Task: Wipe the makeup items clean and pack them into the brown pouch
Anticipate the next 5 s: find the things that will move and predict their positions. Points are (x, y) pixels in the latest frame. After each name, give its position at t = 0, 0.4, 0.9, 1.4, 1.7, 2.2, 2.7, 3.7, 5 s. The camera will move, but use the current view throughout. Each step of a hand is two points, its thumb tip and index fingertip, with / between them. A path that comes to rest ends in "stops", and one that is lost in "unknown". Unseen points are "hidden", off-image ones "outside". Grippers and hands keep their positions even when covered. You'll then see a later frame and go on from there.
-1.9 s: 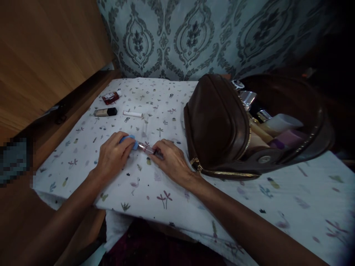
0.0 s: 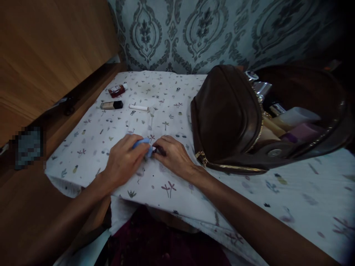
blue cleaning cloth: (145, 146) (132, 146) (147, 149) (126, 147) (127, 139) (161, 132) (232, 107) (244, 76) (240, 83)
dark red lip gloss tube: (156, 150) (148, 150) (157, 152) (147, 148) (146, 143) (180, 125) hidden (297, 81) (349, 119)
left hand: (143, 148)/(146, 148) (133, 149)/(135, 148) (146, 153)/(149, 153) (129, 143)/(130, 141) (127, 130)/(127, 129) (168, 119)/(164, 113) (255, 105)/(247, 97) (240, 80)/(259, 81) (248, 79)/(260, 77)
right hand: (154, 152)/(153, 151) (150, 153)/(153, 149) (153, 155)/(152, 154) (148, 152)/(147, 147) (147, 151)/(148, 144) (174, 145)/(181, 136) unknown

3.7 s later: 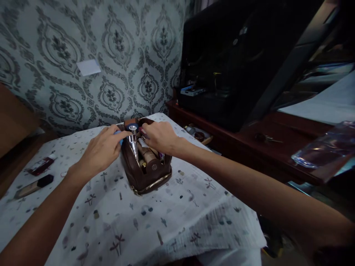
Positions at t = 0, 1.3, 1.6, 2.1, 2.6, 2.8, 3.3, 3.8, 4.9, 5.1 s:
dark red lip gloss tube: (143, 132) (152, 148) hidden hidden hidden hidden hidden hidden hidden hidden
right hand: (148, 135)/(145, 132) (153, 147)/(153, 148) (147, 153)/(142, 152) (144, 149)/(142, 152) (146, 143)/(146, 147) (146, 142)/(147, 146) (146, 146)/(147, 149) (149, 146)/(149, 148) (146, 153)/(145, 157) (143, 152)/(141, 156)

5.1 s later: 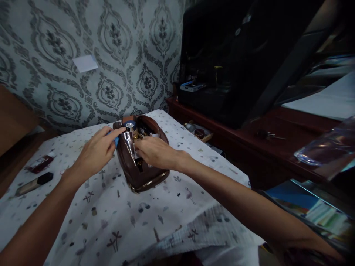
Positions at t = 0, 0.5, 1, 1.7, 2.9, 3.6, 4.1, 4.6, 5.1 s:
blue cleaning cloth: (116, 140) (113, 144) (111, 153) (22, 179) (44, 187) (3, 211) (2, 211) (92, 178) (67, 185)
slim white makeup tube: hidden (70, 170) (70, 170) (70, 170) (70, 170) (70, 170) (70, 169) (78, 173) (86, 178)
beige foundation bottle with black cap: (34, 183) (34, 183) (34, 183) (35, 184) (53, 181) (45, 187) stops
left hand: (113, 140)/(124, 128) (113, 148)/(115, 134) (109, 156)/(113, 143) (39, 176)/(24, 180) (45, 189)/(50, 184) (1, 214)/(2, 214) (8, 205)/outside (91, 180)/(95, 174) (68, 174)/(73, 178)
right hand: (139, 150)/(138, 154) (152, 127)/(151, 122) (147, 130)/(150, 123) (120, 180)/(94, 178) (97, 196)/(91, 198) (89, 185)/(83, 184) (76, 168)/(77, 170) (92, 178)/(94, 178) (90, 175)/(96, 175)

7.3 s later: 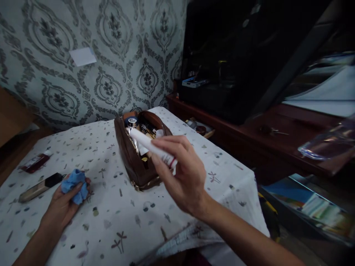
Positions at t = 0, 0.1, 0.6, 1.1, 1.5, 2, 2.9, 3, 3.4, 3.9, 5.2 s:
blue cleaning cloth: (75, 185) (76, 186) (79, 184) (80, 185) (30, 181) (39, 192) (77, 190) (80, 190) (82, 183) (93, 188) (75, 190)
slim white makeup tube: (152, 147) (157, 143) (145, 137) (145, 137) (145, 137) (145, 137) (145, 137) (145, 137) (145, 137) (145, 137) hidden
beige foundation bottle with black cap: (41, 188) (41, 188) (41, 188) (41, 188) (46, 185) (52, 183) (91, 183) (93, 185) (98, 183) (109, 183) (101, 183)
left hand: (86, 184)/(80, 176) (86, 184)/(81, 175) (88, 184)/(83, 175) (88, 180)/(82, 175) (42, 181)/(37, 178) (46, 186)/(40, 188) (83, 190)/(83, 181) (87, 190)/(86, 182) (84, 180)/(80, 170) (95, 187)/(97, 183) (78, 181)/(76, 189)
right hand: (153, 156)/(146, 147) (160, 147)/(151, 139) (159, 139)/(154, 135) (138, 164)/(125, 164) (97, 200)/(92, 202) (96, 189)/(92, 190) (95, 190)/(94, 175) (96, 191)/(92, 177) (98, 190)/(94, 174) (99, 190)/(97, 165) (91, 191)/(94, 178)

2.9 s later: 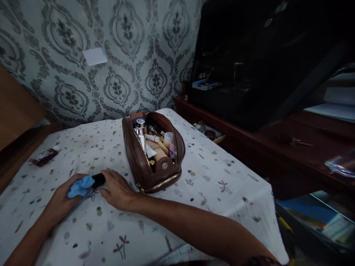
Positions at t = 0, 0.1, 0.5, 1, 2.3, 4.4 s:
blue cleaning cloth: (81, 188) (84, 188) (86, 181) (97, 188) (79, 188) (88, 196)
beige foundation bottle with black cap: (94, 182) (97, 184) (100, 183) (109, 184) (100, 185) (102, 176)
left hand: (87, 189)/(87, 180) (91, 189)/(91, 181) (88, 179)/(86, 168) (99, 187)/(101, 183) (83, 180)/(80, 187) (97, 205)/(98, 177)
right hand: (99, 190)/(98, 174) (99, 190)/(97, 176) (102, 190)/(99, 173) (102, 190)/(102, 165) (95, 191)/(98, 177) (87, 179)/(100, 179)

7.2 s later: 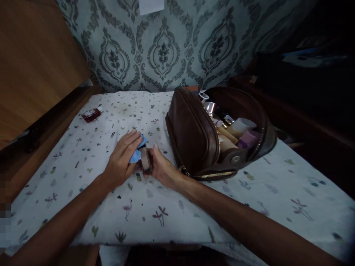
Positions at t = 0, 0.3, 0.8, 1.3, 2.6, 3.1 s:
blue cleaning cloth: (138, 149) (146, 165) (126, 151) (147, 169) (129, 162) (128, 160)
beige foundation bottle with black cap: (145, 157) (151, 143) (142, 155) (149, 146) (145, 160) (144, 162)
left hand: (138, 155)/(146, 139) (149, 175)/(160, 164) (124, 146)/(127, 142) (144, 168)/(155, 169) (136, 144)/(134, 153) (137, 147)/(133, 154)
right hand: (150, 138)/(139, 156) (158, 134)/(147, 149) (142, 148)/(137, 159) (151, 141)/(150, 151) (141, 153)/(143, 161) (138, 156)/(138, 156)

